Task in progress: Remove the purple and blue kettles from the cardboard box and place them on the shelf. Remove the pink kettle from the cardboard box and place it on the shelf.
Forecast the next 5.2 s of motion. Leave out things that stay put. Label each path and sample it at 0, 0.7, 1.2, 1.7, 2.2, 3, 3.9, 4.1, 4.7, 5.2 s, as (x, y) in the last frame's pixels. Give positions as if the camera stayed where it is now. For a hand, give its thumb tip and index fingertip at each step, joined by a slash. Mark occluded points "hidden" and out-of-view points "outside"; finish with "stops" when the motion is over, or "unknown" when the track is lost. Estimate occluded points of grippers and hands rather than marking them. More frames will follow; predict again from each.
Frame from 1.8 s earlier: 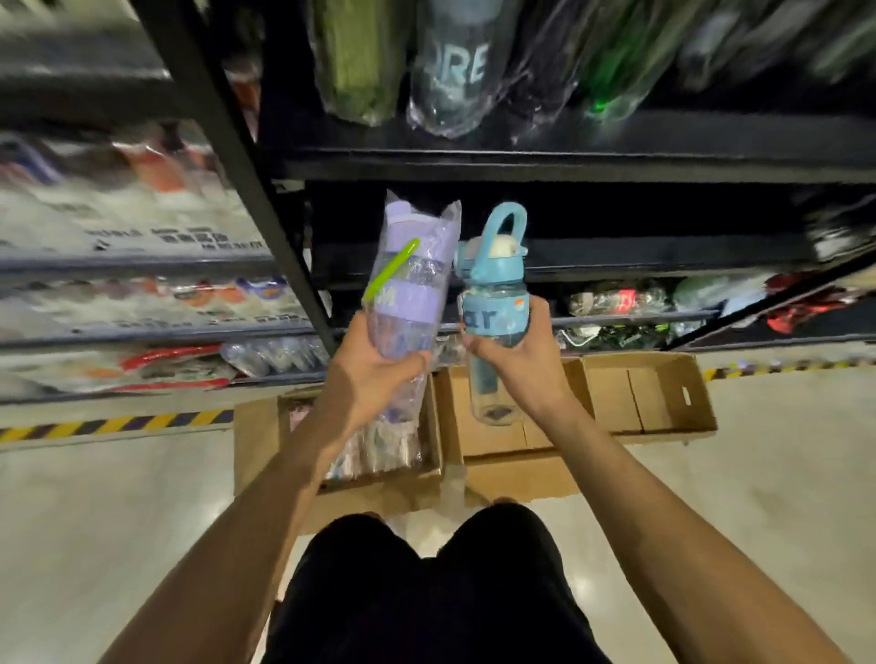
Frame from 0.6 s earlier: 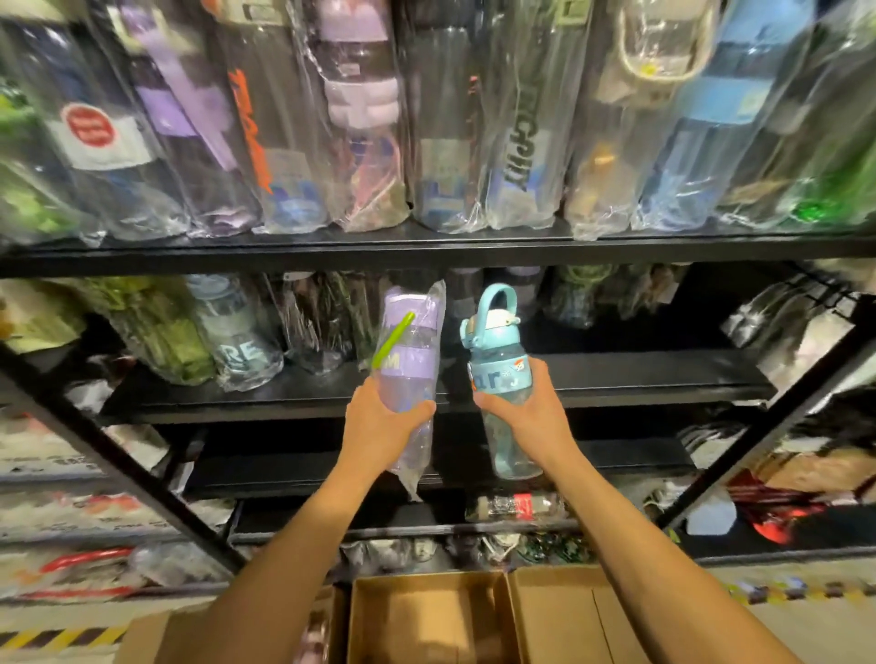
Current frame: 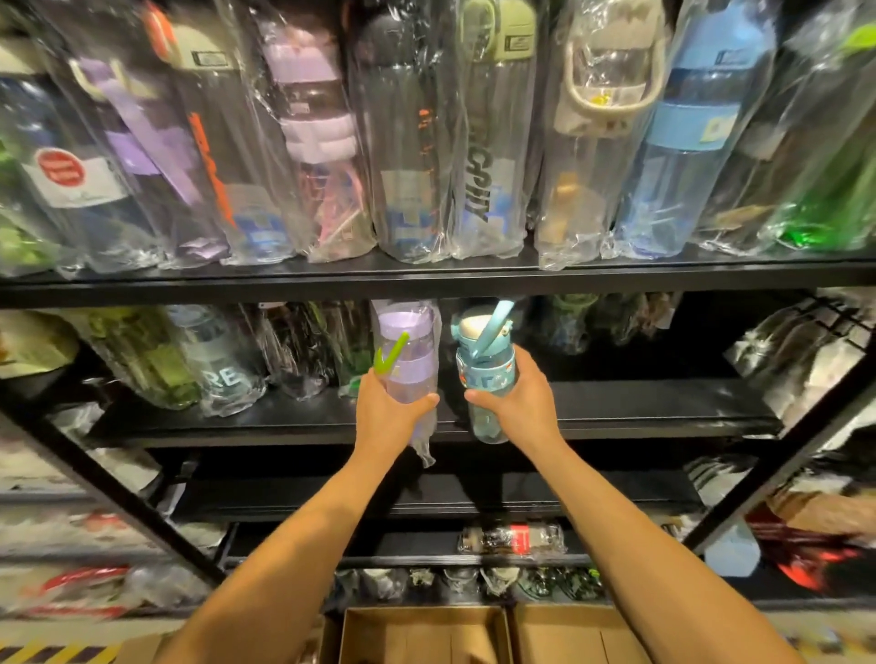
purple bottle with green strap: (407, 367) (412, 359) (413, 346) (417, 342) (414, 340) (413, 347) stops
blue bottle with loop handle: (487, 372) (475, 354) (472, 342) stops
left hand: (441, 396)/(400, 359) (440, 382)/(397, 359) (434, 367)/(403, 374) (428, 370)/(417, 386) (427, 365)/(417, 381) (386, 385)/(370, 372) (35, 576)/(8, 548) outside outside outside
right hand: (465, 397)/(489, 349) (459, 375)/(490, 360) (460, 359)/(487, 365) (456, 349)/(485, 328) (459, 350)/(485, 323) (454, 385)/(481, 368) (125, 531)/(149, 480) (33, 585)/(62, 531) outside/(100, 647) outside

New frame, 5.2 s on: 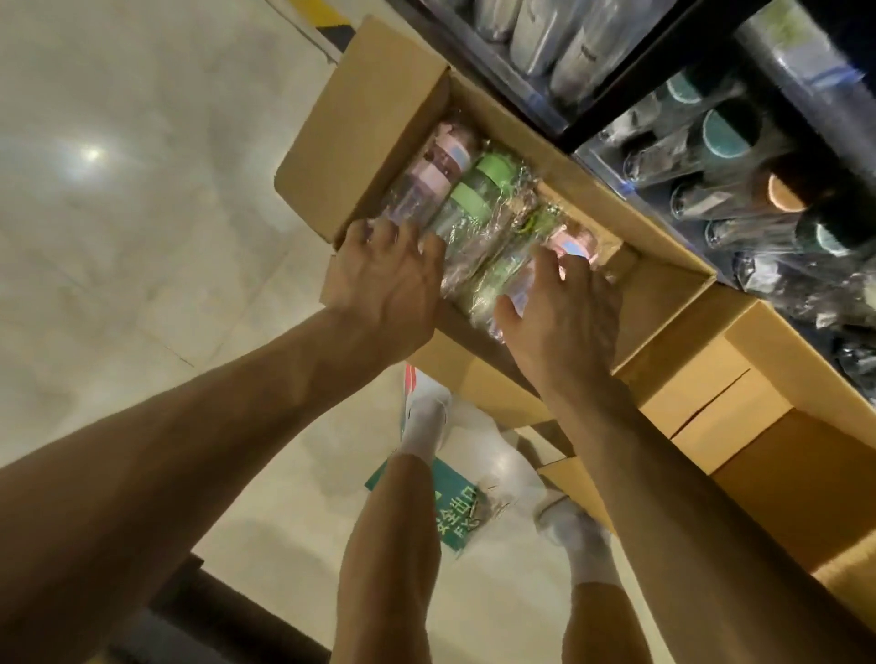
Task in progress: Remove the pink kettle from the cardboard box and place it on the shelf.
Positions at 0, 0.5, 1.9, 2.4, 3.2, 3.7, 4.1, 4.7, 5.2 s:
pink bottle with blue lid sticker: (427, 181) (427, 181) (437, 216) (481, 264) hidden hidden hidden hidden hidden
pink bottle with blue lid sticker: (547, 267) (547, 267) (549, 281) (601, 293) hidden hidden hidden hidden hidden
left hand: (432, 292)/(423, 236) (436, 244)/(422, 181) (456, 251)/(401, 218) (507, 305)/(478, 279) unknown
right hand: (499, 297)/(541, 250) (514, 285)/(577, 268) (510, 288)/(549, 289) (573, 350)/(612, 311) unknown

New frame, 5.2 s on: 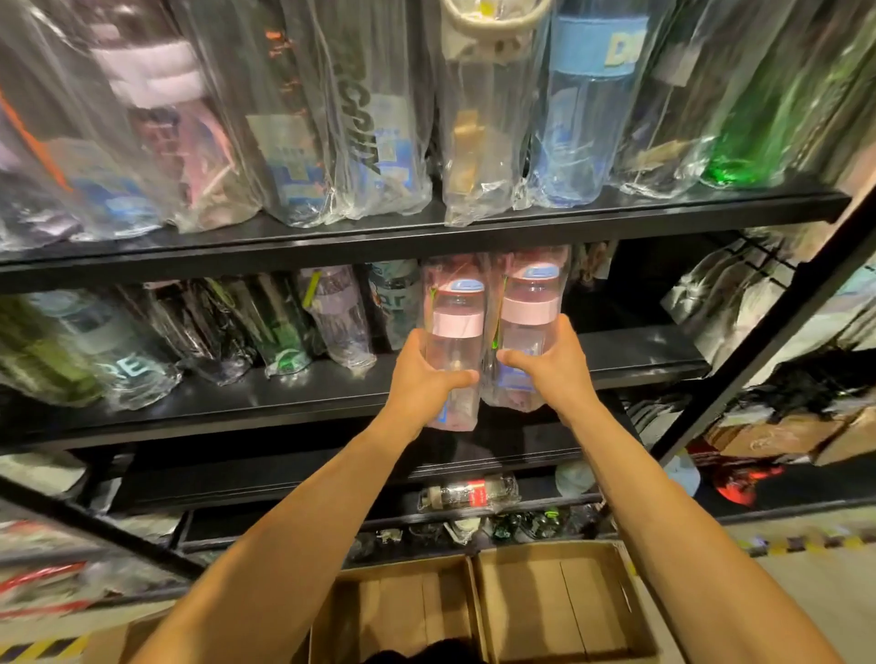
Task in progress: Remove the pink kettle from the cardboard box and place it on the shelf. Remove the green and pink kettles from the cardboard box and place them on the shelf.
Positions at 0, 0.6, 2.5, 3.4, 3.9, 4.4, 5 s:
pink bottle with blue lid sticker: (454, 340) (470, 317) (455, 298) (456, 302) (456, 302) (456, 302) hidden
pink bottle with blue lid sticker: (526, 329) (538, 309) (515, 291) (510, 288) (510, 288) hidden hidden
left hand: (475, 377)/(443, 335) (495, 351)/(456, 316) (475, 310)/(452, 320) (452, 341)/(436, 335) (297, 389)/(282, 376) outside outside
right hand: (499, 355)/(531, 320) (511, 343)/(544, 304) (503, 305)/(519, 298) (507, 328)/(539, 315) (374, 384)/(402, 359) (81, 486)/(110, 438) outside/(26, 620)

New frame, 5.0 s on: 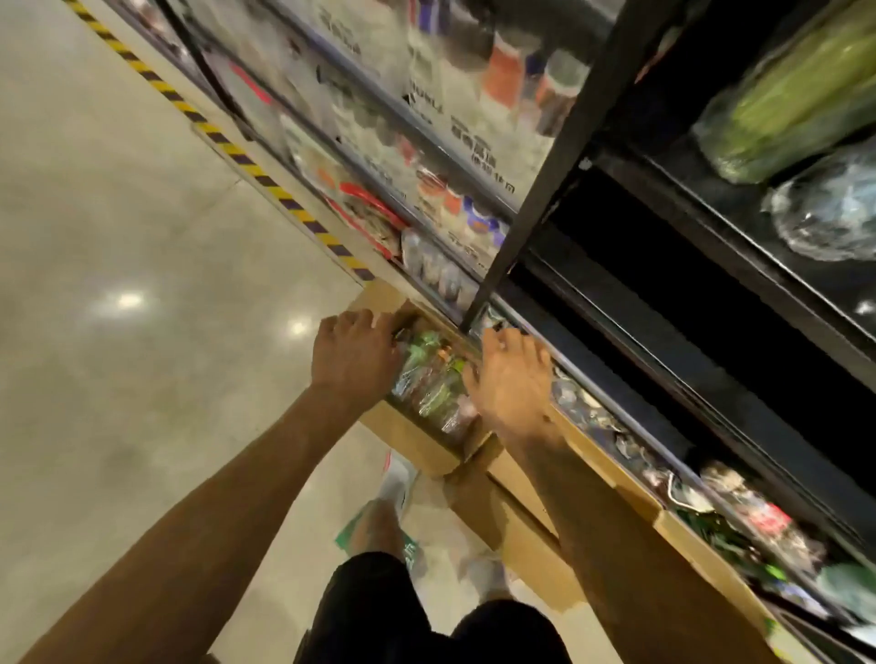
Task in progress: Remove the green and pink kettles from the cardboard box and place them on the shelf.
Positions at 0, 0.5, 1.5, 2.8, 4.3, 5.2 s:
clear bottle with light green lid and band: (415, 361) (415, 361) (421, 356) (501, 394) outside outside
pink bottle with cream lid strap: (461, 415) (461, 415) (465, 404) (562, 431) hidden outside
left hand: (402, 341)/(384, 327) (410, 389)/(407, 366) (428, 380)/(401, 355) (497, 439)/(491, 397) outside outside
right hand: (467, 358)/(491, 341) (443, 393)/(459, 378) (453, 403)/(479, 417) (534, 442)/(550, 421) outside outside

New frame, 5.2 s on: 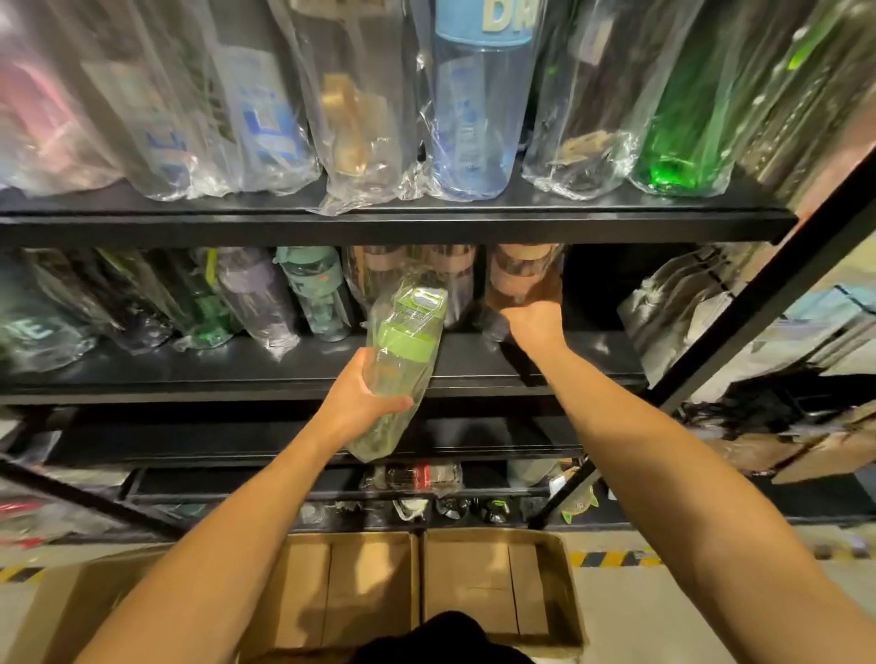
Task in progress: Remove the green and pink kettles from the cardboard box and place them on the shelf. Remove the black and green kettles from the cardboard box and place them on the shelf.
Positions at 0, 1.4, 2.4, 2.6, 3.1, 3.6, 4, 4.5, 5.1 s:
clear bottle with light green lid and band: (398, 364) (473, 365) (599, 308) (594, 306) (588, 296) (578, 289) (576, 286) (576, 286) hidden
left hand: (415, 404)/(392, 355) (395, 378)/(390, 352) (410, 397)/(393, 359) (408, 393)/(399, 355) (406, 396)/(396, 359) (406, 395)/(398, 357) (407, 398)/(397, 355) (353, 412)/(331, 373) outside
right hand: (504, 313)/(512, 326) (456, 352)/(497, 327) (573, 296)/(638, 280) (553, 308)/(630, 290) (557, 330)/(594, 311) (550, 313)/(587, 291) (571, 331)/(621, 307) (450, 386)/(470, 361) (80, 510)/(101, 463)

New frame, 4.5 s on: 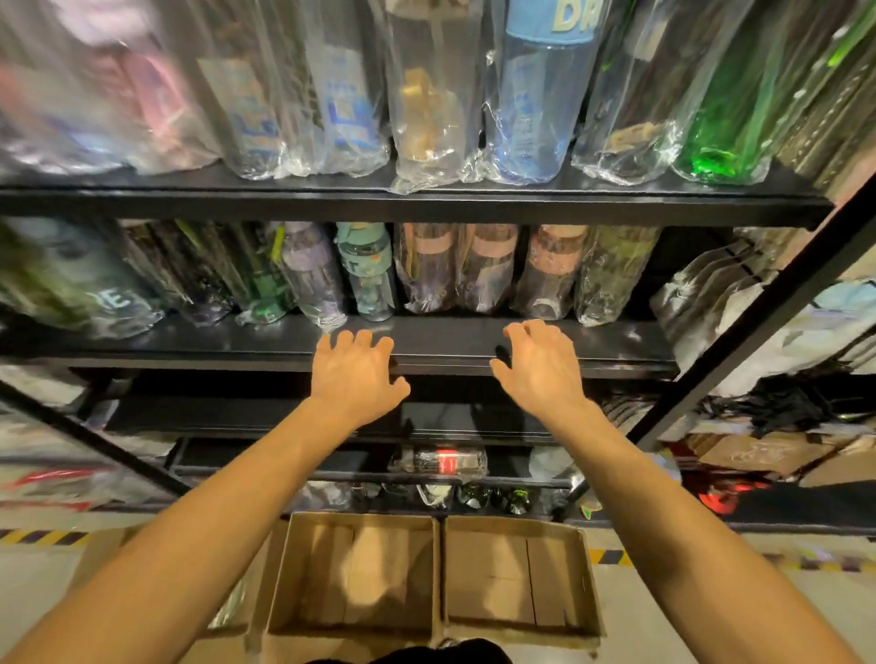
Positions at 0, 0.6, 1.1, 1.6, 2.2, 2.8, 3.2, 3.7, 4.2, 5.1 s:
black bottle with green latch: hidden (154, 588) (154, 588) (154, 588) (154, 588) (168, 585) (166, 586) (157, 584) (98, 557) (79, 440)
green bottle with lime lid: hidden (227, 580) (227, 580) (227, 580) (227, 580) (230, 574) (233, 572) (212, 568) (168, 520) (169, 402)
left hand: (406, 379)/(385, 344) (48, 521)/(8, 499) outside (76, 599)/(62, 596) (145, 600)/(138, 601) (180, 598)/(140, 597) (184, 590)/(165, 605) (168, 586)/(153, 587) (119, 559)/(105, 556) (103, 468)/(78, 441)
right hand: (494, 360)/(513, 339) (168, 451)/(183, 413) (61, 560)/(76, 526) (117, 579)/(138, 543) (182, 602)/(206, 569) (211, 590)/(253, 579) (207, 588)/(249, 580) (186, 589)/(227, 569) (159, 557)/(172, 519) (140, 455)/(185, 394)

